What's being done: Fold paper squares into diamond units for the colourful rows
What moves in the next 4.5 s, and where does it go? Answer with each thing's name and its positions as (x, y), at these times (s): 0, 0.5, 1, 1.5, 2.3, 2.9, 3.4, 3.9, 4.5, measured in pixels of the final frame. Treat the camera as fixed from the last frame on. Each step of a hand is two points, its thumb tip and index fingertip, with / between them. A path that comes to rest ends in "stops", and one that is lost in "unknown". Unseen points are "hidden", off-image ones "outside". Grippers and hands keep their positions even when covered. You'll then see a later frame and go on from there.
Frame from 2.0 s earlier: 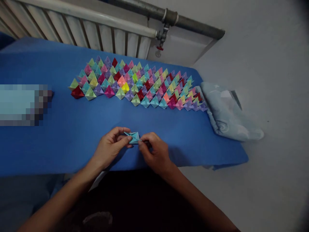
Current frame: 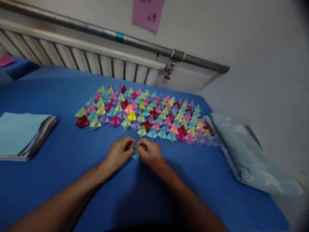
light blue folded paper unit: (136, 152) (133, 150) (134, 143) (134, 153) (136, 151) (134, 155) (135, 155) (133, 155) (132, 156)
left hand: (134, 149)/(136, 147) (132, 145)/(134, 142) (134, 142)/(132, 139) (132, 149)/(136, 144) (133, 146)/(135, 148) (133, 146)/(132, 151) (133, 146)/(135, 147) (133, 146)/(134, 148) (131, 151)/(133, 149)
right hand: (136, 147)/(136, 150) (137, 145)/(136, 145) (138, 147)/(137, 141) (141, 149)/(136, 147) (140, 146)/(135, 147) (138, 148)/(136, 152) (138, 147)/(136, 151) (137, 148)/(136, 152) (135, 151)/(137, 156)

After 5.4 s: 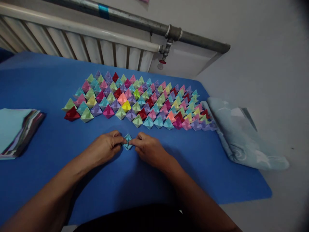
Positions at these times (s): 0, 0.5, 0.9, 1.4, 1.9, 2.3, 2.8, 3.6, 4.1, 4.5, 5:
light blue folded paper unit: (127, 142) (128, 141) (127, 142) (128, 142) (107, 131) (101, 119) (100, 116) stops
light blue paper square: (11, 129) (11, 129) (11, 129) (11, 129) (11, 129) (11, 129) (11, 129) (11, 129) (11, 129) outside outside
left hand: (119, 144)/(127, 146) (116, 147)/(124, 144) (126, 152)/(125, 144) (128, 151)/(128, 151) (106, 140)/(104, 140) (99, 125)/(97, 125) (98, 121)/(96, 121) (91, 153)/(95, 150) (10, 148)/(6, 139) (1, 153)/(9, 147) outside
right hand: (137, 145)/(129, 145) (143, 143)/(134, 143) (168, 162)/(160, 162) (175, 165)/(168, 168) (173, 166)/(166, 166) stops

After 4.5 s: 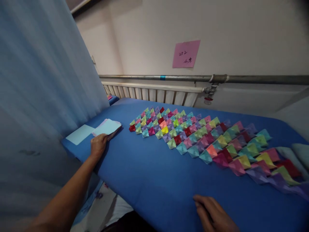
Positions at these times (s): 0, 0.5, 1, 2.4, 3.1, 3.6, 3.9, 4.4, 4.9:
light blue paper square: (107, 128) (104, 132) (155, 171) (184, 196) (180, 193) (173, 189) (171, 188) (170, 182) (169, 181)
left hand: (106, 137)/(107, 136) (104, 138)/(104, 139) (158, 188)/(159, 191) (168, 203)/(185, 208) (162, 197)/(173, 198) (167, 202)/(170, 202) (164, 200)/(168, 202) (166, 197)/(165, 195) (167, 191)/(160, 190)

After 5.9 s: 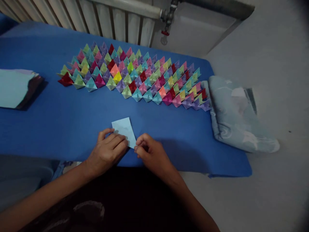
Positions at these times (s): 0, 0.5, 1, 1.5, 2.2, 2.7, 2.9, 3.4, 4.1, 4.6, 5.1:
light blue paper square: (124, 132) (126, 142) (123, 149) (126, 140) (127, 142) (127, 144) (127, 143) (128, 143) (127, 137) stops
left hand: (125, 144)/(128, 144) (119, 145)/(122, 145) (115, 125)/(114, 132) (119, 136)/(114, 145) (114, 137)/(114, 139) (116, 142)/(123, 144) (116, 148)/(123, 147) (119, 149)/(124, 147) (120, 145)/(120, 145) (118, 142)/(121, 140) (118, 143)/(131, 135)
right hand: (137, 147)/(136, 147) (130, 143)/(124, 144) (120, 141)/(130, 149) (123, 129)/(128, 137) (125, 134)/(132, 141) (135, 147)/(128, 136) (138, 147)/(133, 147) (144, 148)/(137, 145) (142, 145)/(141, 148) (143, 144)/(139, 145) (137, 146)/(133, 143)

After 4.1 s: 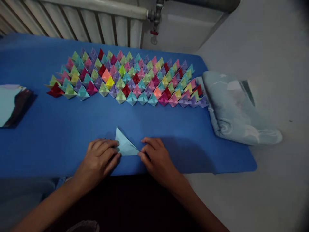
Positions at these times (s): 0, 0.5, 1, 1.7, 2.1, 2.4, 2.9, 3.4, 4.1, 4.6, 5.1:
light blue paper square: (125, 144) (125, 145) (125, 144) (122, 148) (117, 137) (119, 107) (122, 88) (129, 101) (126, 108) (125, 110) (123, 109)
left hand: (118, 154)/(118, 154) (116, 151)/(118, 149) (116, 151)/(129, 142) (113, 150)/(115, 138) (109, 144)/(113, 128) (107, 107)/(110, 109) (115, 85)/(115, 94) (121, 94)/(121, 103) (119, 90)/(123, 101) (121, 97)/(121, 104) (121, 99)/(117, 105)
right hand: (141, 151)/(140, 155) (142, 150)/(138, 151) (136, 153)/(132, 150) (132, 152)/(127, 149) (122, 141)/(125, 135) (123, 109)/(127, 102) (141, 87)/(137, 83) (138, 94)/(134, 94) (132, 107)/(125, 110) (130, 111)/(120, 108) (132, 99)/(134, 91)

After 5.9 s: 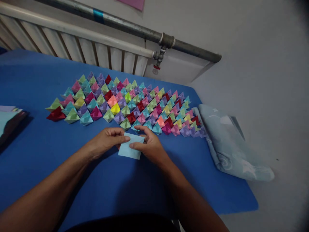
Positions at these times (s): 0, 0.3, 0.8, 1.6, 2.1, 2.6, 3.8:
light blue paper square: (131, 146) (129, 143) (123, 168) (114, 206) (114, 204) (119, 193) (119, 196)
left hand: (132, 137)/(124, 141) (129, 134)/(119, 137) (121, 165)/(112, 166) (118, 199)/(110, 189) (122, 191)/(112, 186) (107, 203)/(118, 198) (105, 204)/(113, 197)
right hand: (130, 145)/(133, 128) (132, 148)/(132, 132) (130, 177)/(134, 154) (129, 209)/(114, 206) (124, 215)/(116, 216) (123, 208)/(117, 206) (132, 199)/(127, 194)

